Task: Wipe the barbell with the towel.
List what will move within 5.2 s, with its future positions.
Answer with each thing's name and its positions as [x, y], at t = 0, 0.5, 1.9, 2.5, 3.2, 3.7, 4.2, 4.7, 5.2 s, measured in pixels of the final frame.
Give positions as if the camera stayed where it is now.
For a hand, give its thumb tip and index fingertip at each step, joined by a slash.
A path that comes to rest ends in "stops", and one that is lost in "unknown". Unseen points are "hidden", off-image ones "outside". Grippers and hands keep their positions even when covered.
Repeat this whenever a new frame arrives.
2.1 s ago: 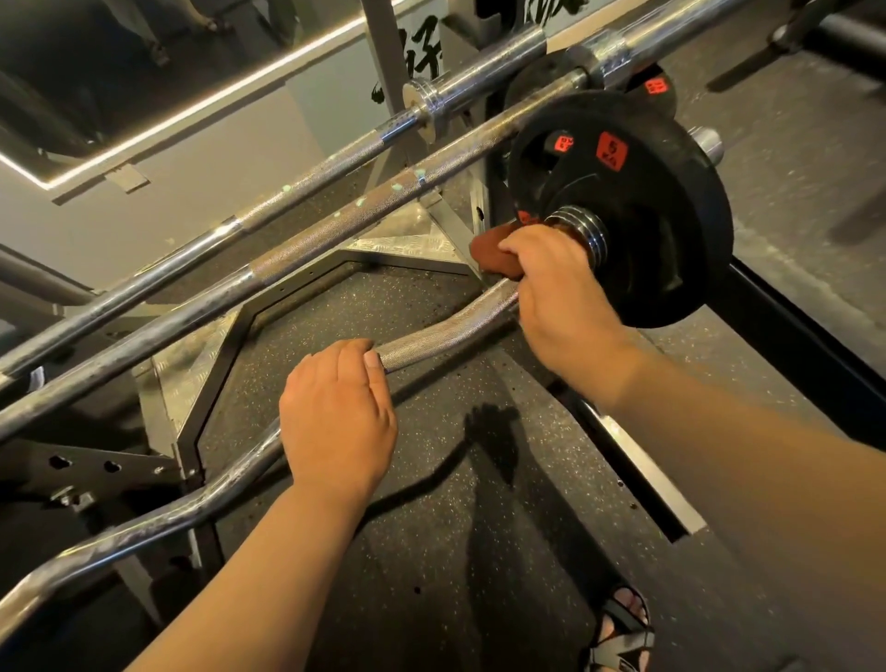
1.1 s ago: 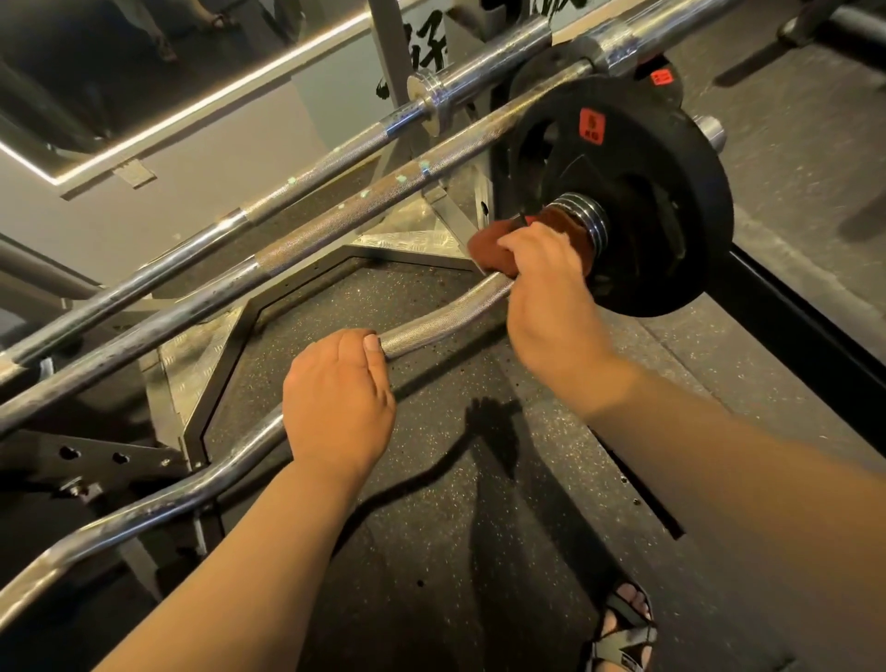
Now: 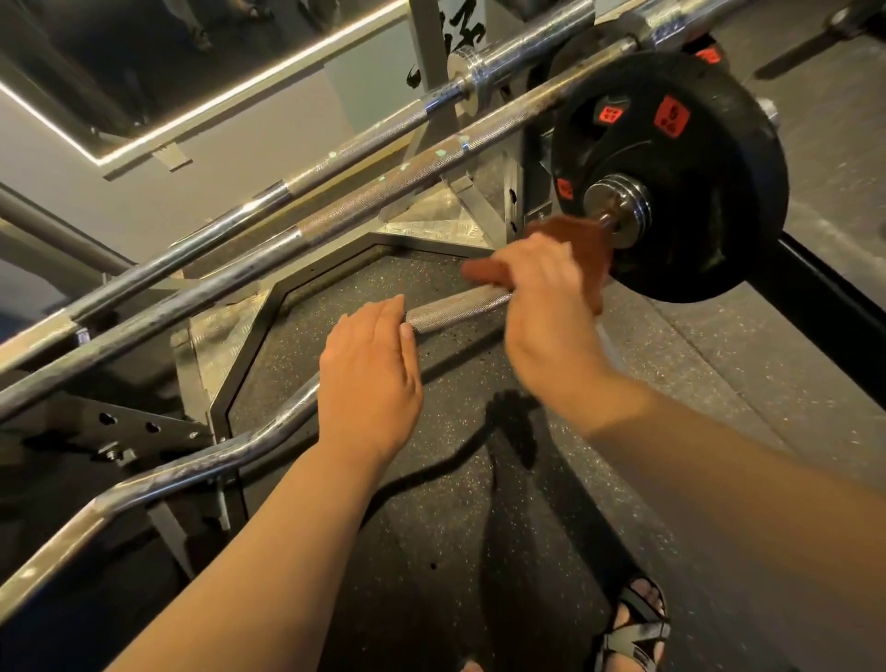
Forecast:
reddish-brown towel: [561, 249] [556, 246] [529, 278] [402, 322] [363, 333] [324, 370] [286, 398] [49, 465] [148, 458]
left hand: [406, 324]/[401, 304] [404, 325]/[400, 307] [395, 344]/[381, 304] [343, 410]/[323, 358] [267, 457]/[260, 412] [333, 395]/[307, 366] [274, 411]/[290, 403] [66, 488]/[32, 457] [163, 472]/[173, 452]
right hand: [523, 288]/[493, 251] [525, 291]/[493, 259] [469, 306]/[450, 276] [359, 363]/[335, 334] [341, 362]/[332, 328] [327, 377]/[317, 335] [308, 378]/[311, 338] [307, 378]/[317, 342] [245, 416]/[266, 390]

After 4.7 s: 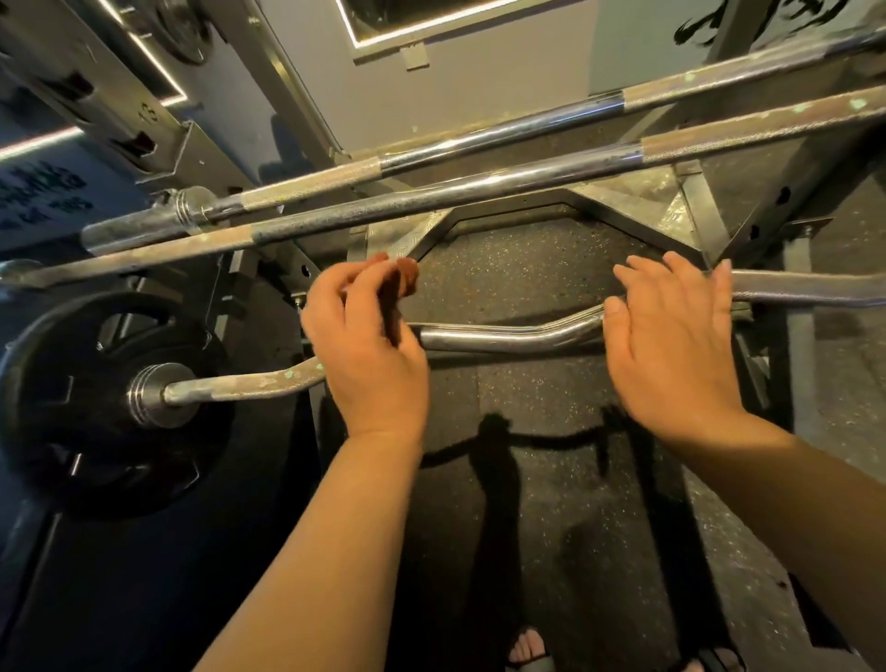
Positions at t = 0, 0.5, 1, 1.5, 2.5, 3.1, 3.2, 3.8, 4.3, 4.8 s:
reddish-brown towel: [395, 281] [440, 311] [388, 308] [397, 304] [468, 304] [443, 304] [410, 303] [344, 326] [326, 345] [341, 329]
left hand: [400, 306]/[384, 269] [451, 329]/[457, 315] [405, 324]/[409, 310] [415, 324]/[421, 307] [492, 329]/[480, 301] [462, 328]/[458, 304] [439, 322]/[434, 304] [381, 340]/[370, 319] [316, 357]/[322, 342] [311, 319]/[328, 338]
right hand: [619, 297]/[621, 267] [547, 310]/[545, 294] [545, 308]/[545, 299] [562, 309]/[561, 299] [589, 300]/[576, 296] [612, 296]/[609, 293] [605, 294]/[602, 296] [491, 298]/[491, 314] [357, 320]/[380, 334] [358, 315]/[379, 335]

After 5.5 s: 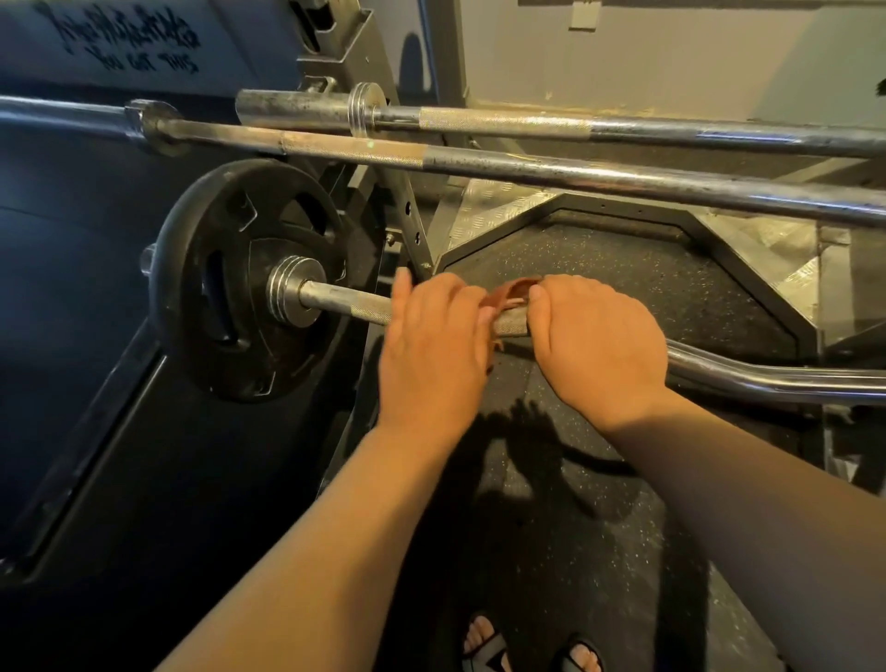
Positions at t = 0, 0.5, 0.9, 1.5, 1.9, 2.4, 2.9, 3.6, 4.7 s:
reddish-brown towel: [505, 298] [469, 297] [495, 299] [451, 298] [502, 298] [500, 300] [451, 299] hidden [381, 279]
left hand: [480, 310]/[481, 306] [447, 302]/[453, 304] [479, 317]/[488, 303] [427, 304]/[436, 302] [502, 334]/[510, 297] [486, 320]/[495, 297] [441, 326]/[454, 302] [433, 269]/[429, 304] [368, 271]/[373, 280]

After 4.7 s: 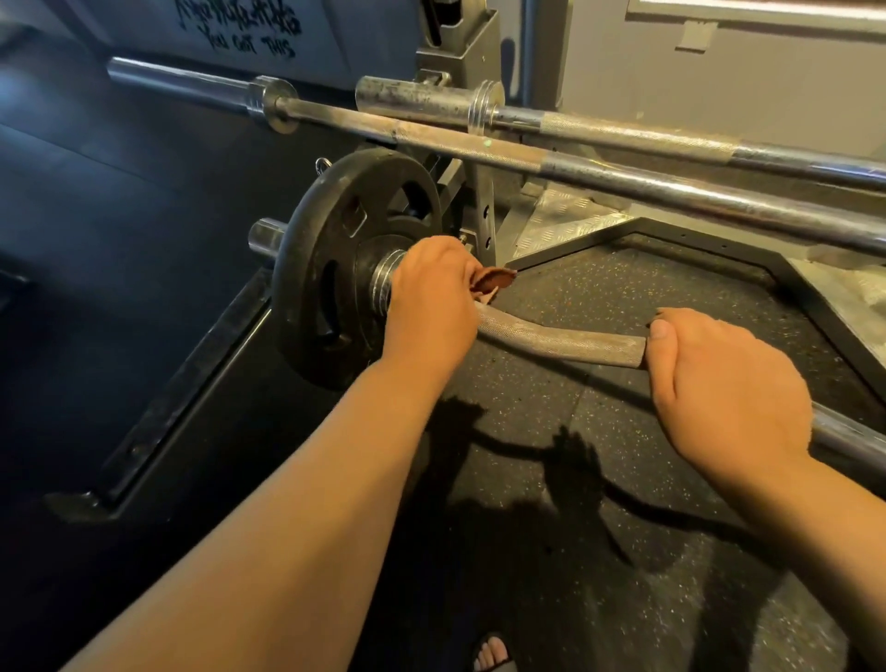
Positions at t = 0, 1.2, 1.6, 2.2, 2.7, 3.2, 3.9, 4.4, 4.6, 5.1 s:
reddish-brown towel: [487, 281] [487, 282] [541, 308] [490, 287] [449, 279] [466, 276] [502, 285] [475, 275] [494, 279] [545, 290]
left hand: [478, 272]/[476, 281] [464, 270]/[473, 270] [519, 312]/[540, 296] [480, 290]/[482, 254] [438, 326]/[427, 271] [464, 316]/[464, 261] [491, 303]/[495, 296] [463, 270]/[469, 271] [519, 302]/[523, 290] [554, 326]/[555, 304]
right hand: [668, 320]/[664, 357] [597, 297]/[608, 346] [596, 296]/[608, 343] [601, 296]/[612, 348] [600, 296]/[610, 345] [601, 297]/[609, 343] [602, 297]/[614, 343] [601, 297]/[614, 342] [604, 299]/[612, 344] [584, 299]/[592, 338]

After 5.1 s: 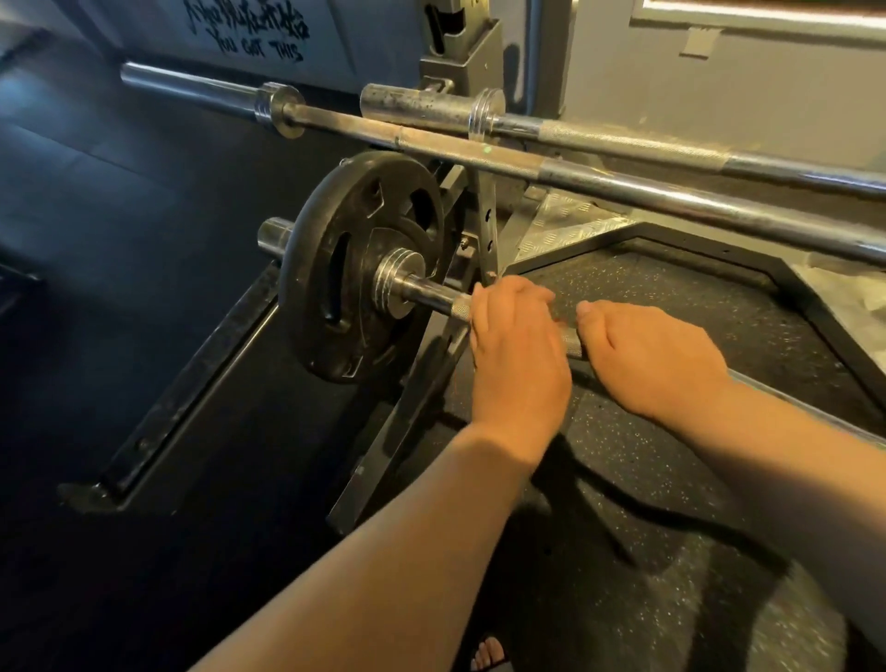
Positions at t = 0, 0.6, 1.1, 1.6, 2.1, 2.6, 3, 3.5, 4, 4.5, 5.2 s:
reddish-brown towel: [540, 294] [472, 348] [592, 305] [572, 319] [559, 300] [532, 300] [511, 301] [460, 268] [466, 253] [434, 291] [602, 309]
left hand: [548, 328]/[550, 307] [564, 345]/[576, 309] [603, 333]/[603, 303] [544, 301]/[536, 277] [564, 299]/[565, 307] [621, 325]/[623, 328] [498, 283]/[504, 290] [459, 283]/[466, 267] [472, 279]/[474, 258] [436, 319]/[412, 283] [601, 340]/[600, 313]
right hand: [577, 303]/[585, 340] [625, 322]/[629, 336] [633, 320]/[635, 337] [633, 325]/[631, 336] [643, 306]/[641, 336] [674, 286]/[655, 287] [621, 301]/[636, 336] [620, 302]/[635, 339] [622, 302]/[640, 343] [624, 305]/[640, 341] [629, 304]/[644, 338]

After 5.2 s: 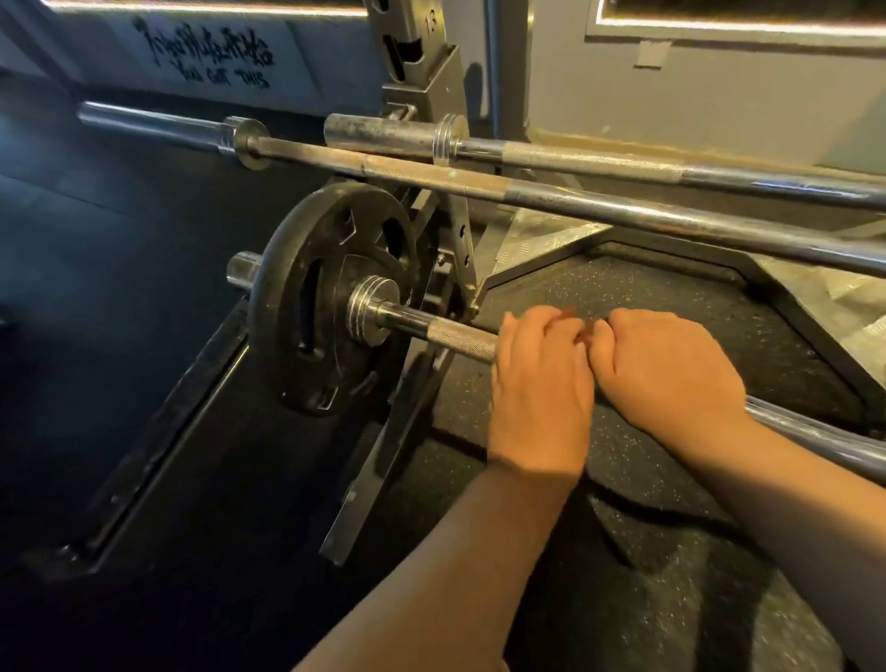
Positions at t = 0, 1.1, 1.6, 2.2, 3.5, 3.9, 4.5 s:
reddish-brown towel: [574, 327] [691, 341] [670, 339] [772, 374] outside outside outside
left hand: [576, 358]/[573, 331] [687, 356]/[688, 355] [668, 352]/[662, 341] [773, 393]/[773, 379] outside outside outside
right hand: [601, 320]/[618, 352] [737, 361]/[731, 351] outside outside/[884, 401] outside outside outside

